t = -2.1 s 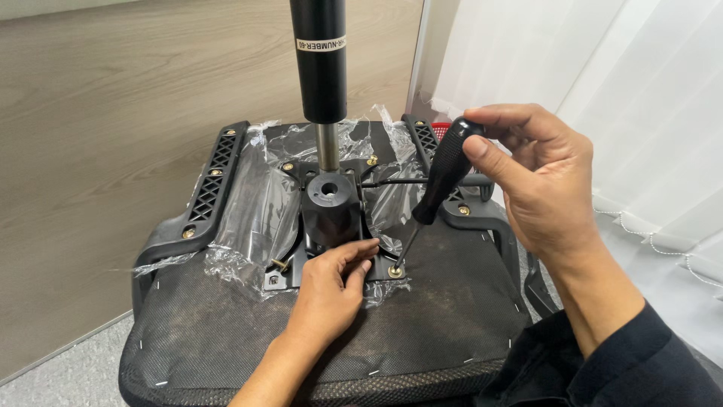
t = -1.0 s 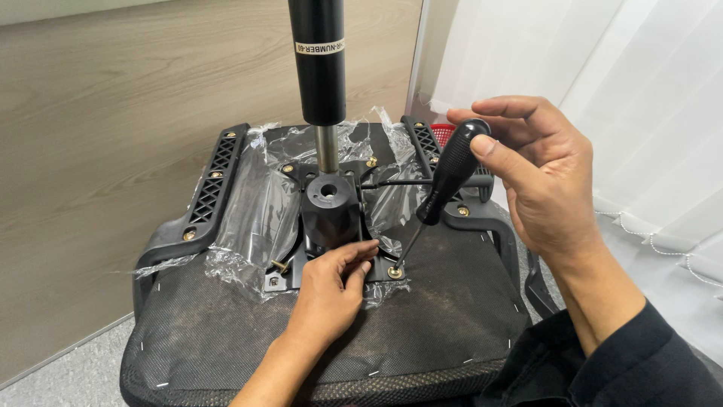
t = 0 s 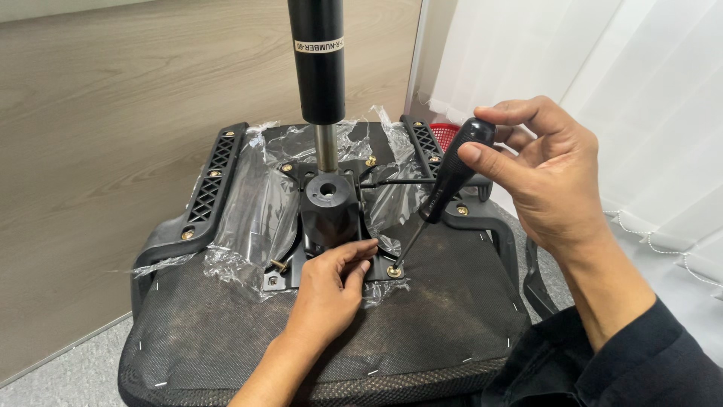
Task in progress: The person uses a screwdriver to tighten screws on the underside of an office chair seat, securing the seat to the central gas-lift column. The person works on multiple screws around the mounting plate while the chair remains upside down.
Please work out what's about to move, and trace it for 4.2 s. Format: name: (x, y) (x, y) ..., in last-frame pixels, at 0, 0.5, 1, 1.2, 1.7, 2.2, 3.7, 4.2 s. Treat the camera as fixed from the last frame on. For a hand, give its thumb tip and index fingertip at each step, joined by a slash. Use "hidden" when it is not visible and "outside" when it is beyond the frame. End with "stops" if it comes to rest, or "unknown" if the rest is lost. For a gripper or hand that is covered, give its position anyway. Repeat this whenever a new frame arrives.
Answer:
right hand: (470, 151)/(483, 124) (478, 152)/(480, 114) (479, 148)/(469, 110) (483, 149)/(468, 114) (486, 153)/(477, 114) (479, 148)/(490, 114) (479, 143)/(474, 106) (472, 145)/(479, 110)

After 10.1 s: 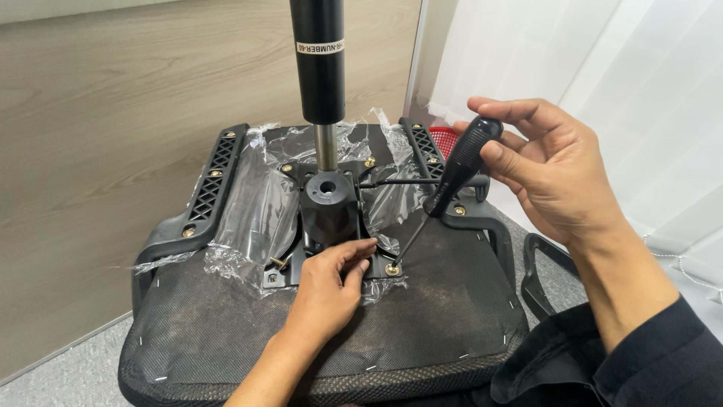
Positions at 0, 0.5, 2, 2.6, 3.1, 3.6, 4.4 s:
right hand: (488, 148)/(485, 114) (487, 147)/(481, 110) (477, 151)/(482, 112) (474, 155)/(483, 112) (484, 147)/(484, 102) (475, 147)/(488, 110) (477, 146)/(484, 112)

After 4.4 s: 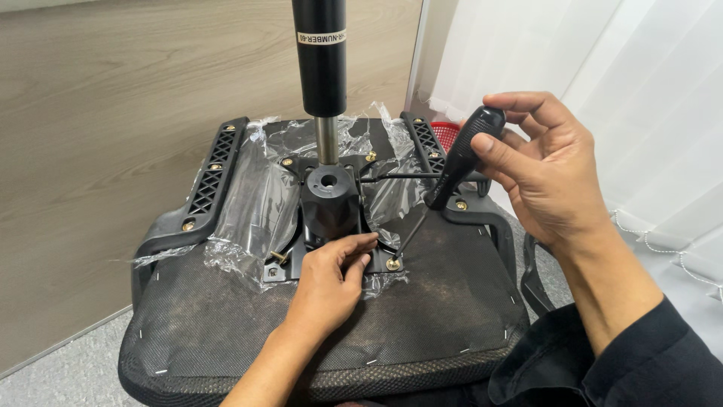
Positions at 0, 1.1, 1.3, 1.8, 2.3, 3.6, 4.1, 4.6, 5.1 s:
right hand: (480, 139)/(487, 105) (482, 138)/(479, 93) (476, 141)/(483, 100) (479, 138)/(482, 96) (473, 142)/(484, 102) (483, 138)/(480, 94) (480, 140)/(482, 96) (483, 135)/(482, 96) (490, 133)/(494, 97)

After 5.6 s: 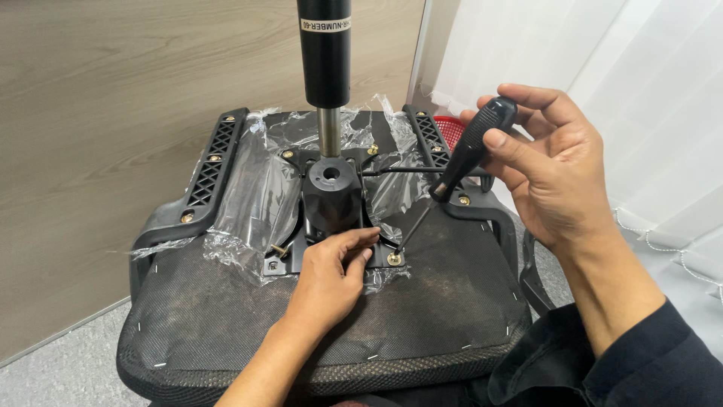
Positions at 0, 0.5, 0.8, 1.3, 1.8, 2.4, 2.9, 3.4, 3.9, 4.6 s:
black-handled screwdriver: (458, 172) (456, 171) (455, 170) (457, 171) (461, 171) (472, 176) (487, 173) (494, 176) (489, 179) (468, 175)
left hand: (369, 250)/(377, 230) (369, 250)/(378, 229) (368, 250)/(377, 229) (369, 249)/(378, 228) (371, 249)/(379, 229) (377, 255)/(381, 231) (393, 259)/(391, 242) (394, 259)/(394, 252) stops
right hand: (492, 132)/(502, 91) (488, 131)/(497, 91) (496, 129)/(499, 91) (490, 130)/(501, 89) (508, 130)/(517, 86) (511, 134)/(528, 106) (532, 135)/(550, 113) (544, 139)/(563, 121) (534, 143)/(553, 123) (506, 131)/(521, 100)

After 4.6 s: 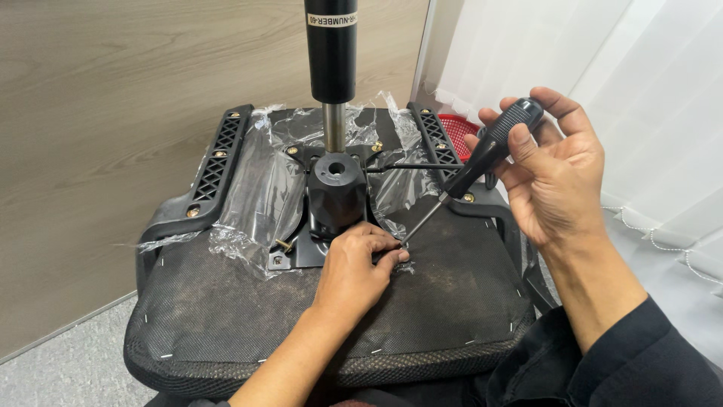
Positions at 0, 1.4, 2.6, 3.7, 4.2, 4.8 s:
black-handled screwdriver: (474, 170) (450, 161) (439, 159) (441, 156) (442, 158) (445, 161)
left hand: (404, 253)/(399, 243) (401, 254)/(399, 243) (375, 255)/(394, 246) stops
right hand: (513, 125)/(529, 94) (479, 121)/(485, 80) (453, 115)/(461, 72) (476, 105)/(469, 63) (466, 113)/(476, 76) (479, 115)/(476, 80)

